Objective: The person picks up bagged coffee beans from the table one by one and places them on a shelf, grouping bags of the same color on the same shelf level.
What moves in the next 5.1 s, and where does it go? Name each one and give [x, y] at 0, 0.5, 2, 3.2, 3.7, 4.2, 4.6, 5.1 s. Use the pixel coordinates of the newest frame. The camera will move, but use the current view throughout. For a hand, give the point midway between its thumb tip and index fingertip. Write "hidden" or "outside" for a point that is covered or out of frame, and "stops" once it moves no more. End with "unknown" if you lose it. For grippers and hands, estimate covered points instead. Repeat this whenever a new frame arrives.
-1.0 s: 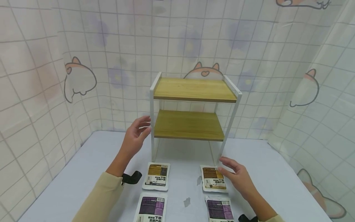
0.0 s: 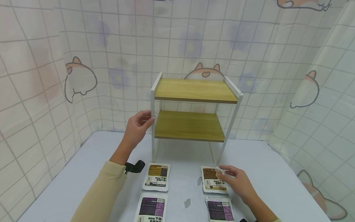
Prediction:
right hand: [215, 168] [214, 173] stops

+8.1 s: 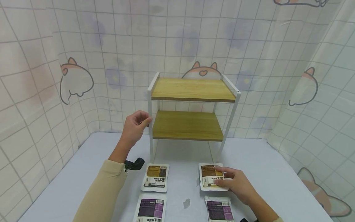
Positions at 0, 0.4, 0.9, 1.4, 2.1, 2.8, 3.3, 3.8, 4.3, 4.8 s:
yellow and white coffee bean bag: [213, 177] [213, 176] [212, 173] [213, 166] [217, 155] [218, 145] [218, 137] [219, 129] [221, 120] [222, 113]
right hand: [212, 173] [212, 172] [213, 169] [215, 162] [218, 152] [220, 142] [221, 134] [222, 126] [224, 118] [225, 111]

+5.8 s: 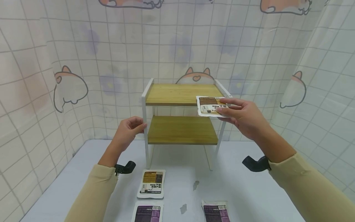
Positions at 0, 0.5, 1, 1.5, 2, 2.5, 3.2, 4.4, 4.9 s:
yellow and white coffee bean bag: [214, 107] [212, 103] [211, 101] [210, 100] [210, 99] [210, 99] [208, 98] [207, 95] [206, 94]
right hand: [215, 105] [214, 102] [213, 100] [212, 99] [212, 97] [213, 97] [211, 100] [208, 98] [208, 97]

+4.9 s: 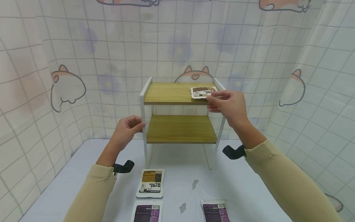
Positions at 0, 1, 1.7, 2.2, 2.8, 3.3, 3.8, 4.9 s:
right hand: [207, 96] [207, 96] [207, 110] [198, 129] [184, 150] [174, 162] [168, 167] [157, 175]

